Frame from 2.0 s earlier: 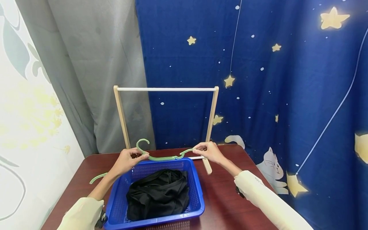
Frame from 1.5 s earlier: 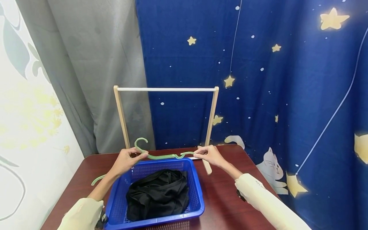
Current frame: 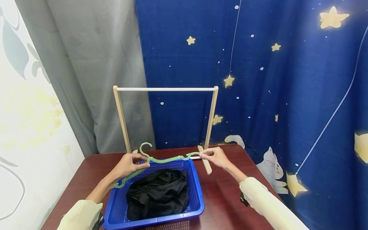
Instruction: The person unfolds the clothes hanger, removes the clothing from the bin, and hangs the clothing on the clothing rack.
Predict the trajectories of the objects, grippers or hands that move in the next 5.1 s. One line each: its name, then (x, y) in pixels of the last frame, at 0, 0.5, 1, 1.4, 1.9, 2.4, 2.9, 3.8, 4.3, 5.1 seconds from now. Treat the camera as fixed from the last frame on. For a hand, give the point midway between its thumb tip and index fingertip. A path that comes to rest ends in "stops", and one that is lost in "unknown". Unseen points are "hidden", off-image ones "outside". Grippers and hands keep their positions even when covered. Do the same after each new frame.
green folding clothes hanger: (149, 158) (152, 154) (153, 150) (157, 150) (160, 150) (162, 150) (162, 151) (173, 148) (181, 150) (189, 155)
left hand: (145, 165) (147, 162) (148, 157) (152, 158) (155, 157) (158, 157) (157, 157) (147, 162) (138, 168) (137, 182)
right hand: (197, 156) (197, 154) (195, 143) (183, 142) (166, 147) (159, 151) (159, 153) (169, 151) (178, 152) (186, 157)

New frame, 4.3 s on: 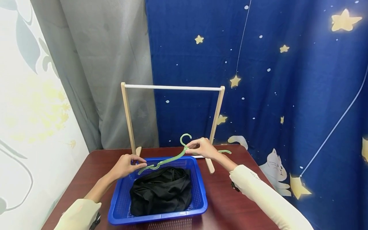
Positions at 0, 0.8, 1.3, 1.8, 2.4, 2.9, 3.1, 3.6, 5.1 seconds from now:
green folding clothes hanger: (186, 149) (193, 154) (192, 155) (185, 153) (177, 148) (174, 145) (173, 144) (176, 140) (167, 142)
black T-shirt: (161, 192) (161, 192) (161, 191) (160, 190) (157, 187) (160, 183) (160, 182) (159, 179) (156, 181)
left hand: (142, 165) (141, 179) (143, 173) (150, 163) (162, 155) (166, 149) (166, 147) (157, 146) (161, 147)
right hand: (183, 150) (190, 155) (188, 157) (182, 155) (174, 150) (170, 147) (169, 146) (173, 143) (163, 144)

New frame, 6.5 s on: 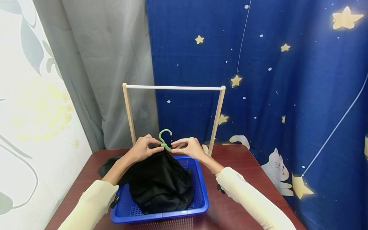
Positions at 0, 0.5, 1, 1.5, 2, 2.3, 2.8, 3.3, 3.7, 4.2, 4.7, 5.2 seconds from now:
green folding clothes hanger: (164, 145) (159, 145) (157, 145) (155, 144) (153, 144) (151, 144) (149, 148) (149, 148) (150, 151) (154, 148) (157, 142) (160, 135)
black T-shirt: (158, 180) (158, 180) (158, 180) (158, 180) (157, 180) (158, 180) (158, 180) (160, 179) (160, 179) (162, 177) (162, 172) (161, 165)
left hand: (159, 148) (155, 149) (152, 148) (151, 147) (149, 147) (147, 148) (145, 151) (145, 152) (145, 154) (149, 151) (152, 145) (156, 138)
right hand: (169, 148) (179, 153) (183, 163) (182, 172) (181, 173) (184, 167) (191, 158) (196, 152) (196, 148) (187, 138) (171, 129) (160, 118)

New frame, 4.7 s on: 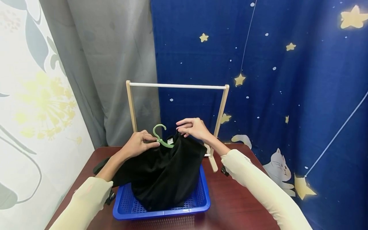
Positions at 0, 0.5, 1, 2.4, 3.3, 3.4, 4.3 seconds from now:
green folding clothes hanger: (160, 141) (162, 133) (163, 133) (163, 123) (165, 128) (165, 128) (161, 108)
black T-shirt: (164, 170) (163, 163) (163, 165) (164, 161) (164, 163) (163, 163) (159, 150)
left hand: (155, 143) (158, 136) (158, 134) (158, 126) (156, 135) (156, 135) (153, 114)
right hand: (174, 128) (163, 116) (165, 125) (166, 128) (169, 132) (168, 132) (174, 118)

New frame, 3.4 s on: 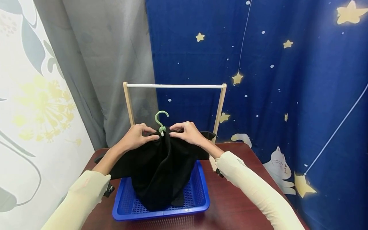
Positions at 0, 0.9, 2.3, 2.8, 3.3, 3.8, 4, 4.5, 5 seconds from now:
green folding clothes hanger: (162, 128) (158, 108) (162, 100) stops
black T-shirt: (162, 164) (157, 151) (161, 143) stops
left hand: (154, 136) (150, 115) (155, 106) (154, 105) (151, 108) (145, 124) (141, 134) (132, 155) (126, 172)
right hand: (166, 132) (172, 118) (185, 128) (185, 129) (184, 132) (183, 136) (182, 139) (180, 149) (174, 162)

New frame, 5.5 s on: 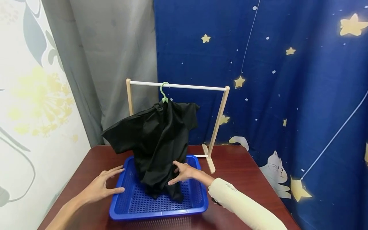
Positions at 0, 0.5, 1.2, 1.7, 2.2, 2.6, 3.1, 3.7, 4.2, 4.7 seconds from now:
black T-shirt: (161, 144) (160, 144) (157, 143) (157, 143) (158, 142) (158, 142) (158, 143) (158, 143) (156, 142) (156, 138)
right hand: (167, 174) (160, 178) (159, 181) (160, 174) (165, 164) (164, 166) (155, 175) (156, 180) (156, 173) (161, 156)

